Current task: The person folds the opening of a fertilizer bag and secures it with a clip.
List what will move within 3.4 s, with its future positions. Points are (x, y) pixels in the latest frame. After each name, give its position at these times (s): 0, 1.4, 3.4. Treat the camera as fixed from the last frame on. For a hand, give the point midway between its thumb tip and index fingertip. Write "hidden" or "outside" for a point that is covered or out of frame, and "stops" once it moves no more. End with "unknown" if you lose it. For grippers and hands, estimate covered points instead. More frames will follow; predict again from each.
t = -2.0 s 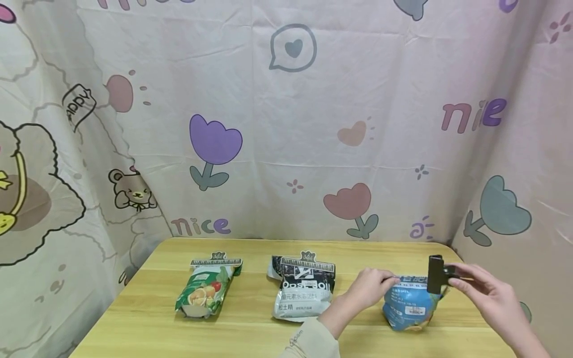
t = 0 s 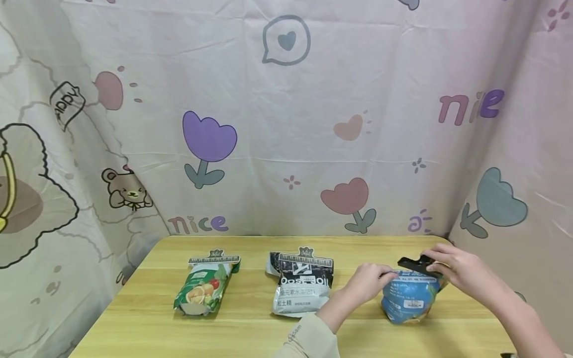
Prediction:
blue fertilizer bag: (411, 295) (412, 297) (393, 281)
black clip: (420, 266) (420, 270) (387, 258)
left hand: (396, 279) (391, 298) (391, 300)
right hand: (420, 264) (443, 288) (405, 286)

